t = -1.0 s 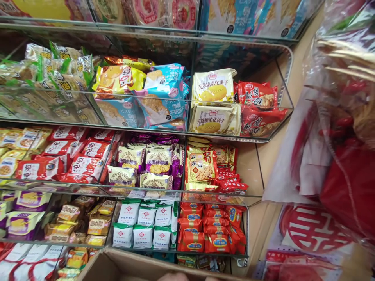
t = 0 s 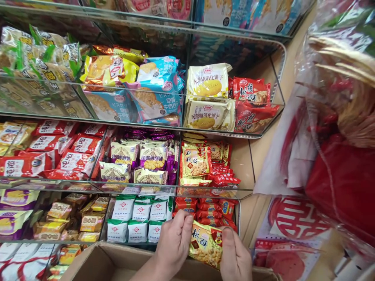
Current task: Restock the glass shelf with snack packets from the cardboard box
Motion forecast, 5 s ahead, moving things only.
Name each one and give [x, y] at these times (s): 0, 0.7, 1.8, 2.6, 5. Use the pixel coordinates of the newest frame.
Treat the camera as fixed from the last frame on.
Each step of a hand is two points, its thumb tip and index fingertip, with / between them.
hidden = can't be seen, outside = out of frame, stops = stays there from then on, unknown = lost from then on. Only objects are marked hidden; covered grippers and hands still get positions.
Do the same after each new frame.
yellow walnut cookie packet: [206, 244] [213, 238] [240, 191] [222, 153] hidden
left hand: [190, 216]/[190, 228] [196, 210]/[196, 228] [169, 216]/[168, 225] [163, 239]/[163, 244] outside
right hand: [224, 228]/[214, 241] [234, 220]/[219, 220] [241, 210]/[244, 184] [224, 143]/[223, 141] unknown

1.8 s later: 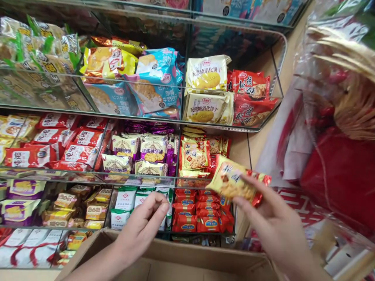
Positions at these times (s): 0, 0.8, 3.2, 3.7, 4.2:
yellow walnut cookie packet: [236, 181] [221, 147] hidden hidden hidden
left hand: [168, 204]/[167, 212] [163, 226]/[164, 230] outside outside outside
right hand: [236, 198]/[240, 175] [222, 137]/[222, 135] unknown

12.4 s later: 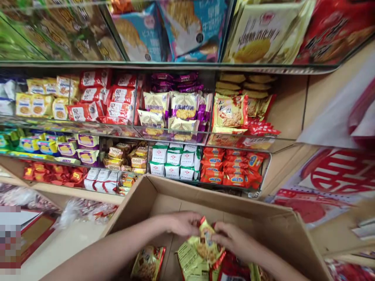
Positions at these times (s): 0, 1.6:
yellow walnut cookie packet: [207, 240] [275, 93]
left hand: [211, 227]/[207, 228] [198, 185]/[213, 177]
right hand: [209, 236]/[216, 242] [275, 101]/[296, 86]

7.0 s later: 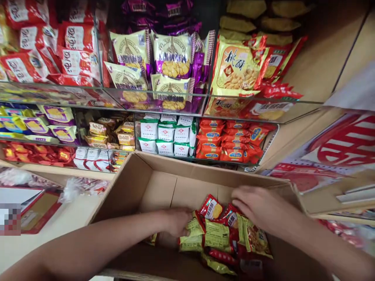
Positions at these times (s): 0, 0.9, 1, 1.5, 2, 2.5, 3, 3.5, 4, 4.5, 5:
red walnut cookie packet: [212, 208] [208, 184] [215, 179] [221, 175] [341, 50] [271, 76] [266, 83] hidden hidden hidden hidden
red walnut cookie packet: hidden hidden hidden hidden hidden hidden hidden hidden [206, 227] [210, 228] [209, 193]
yellow snack packet with printed back: [192, 233] hidden hidden hidden hidden hidden hidden [185, 226] [189, 221] [188, 224] [182, 227]
left hand: [189, 238]/[194, 226] [197, 170]/[202, 173] [198, 162]/[207, 168] [206, 151]/[209, 165] [186, 156]/[192, 163] [191, 177]/[194, 182] [192, 179]/[194, 186] [179, 233]/[184, 223] [186, 231]/[188, 221] [192, 223]/[195, 214] [209, 189]/[201, 186]

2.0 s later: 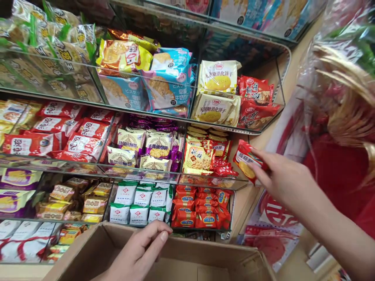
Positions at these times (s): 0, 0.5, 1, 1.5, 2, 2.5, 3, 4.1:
red walnut cookie packet: [248, 161] [226, 158] [224, 162] hidden hidden hidden hidden hidden
red walnut cookie packet: hidden hidden hidden hidden outside outside outside [221, 241]
left hand: [165, 233]/[170, 241] [169, 261]/[172, 268] [169, 264]/[172, 276] outside outside outside [187, 279]/[179, 276] [199, 249]/[196, 225]
right hand: [251, 164]/[250, 154] [222, 159]/[227, 159] [215, 152]/[218, 153] outside outside outside [207, 280]/[200, 269] [225, 256]/[220, 246]

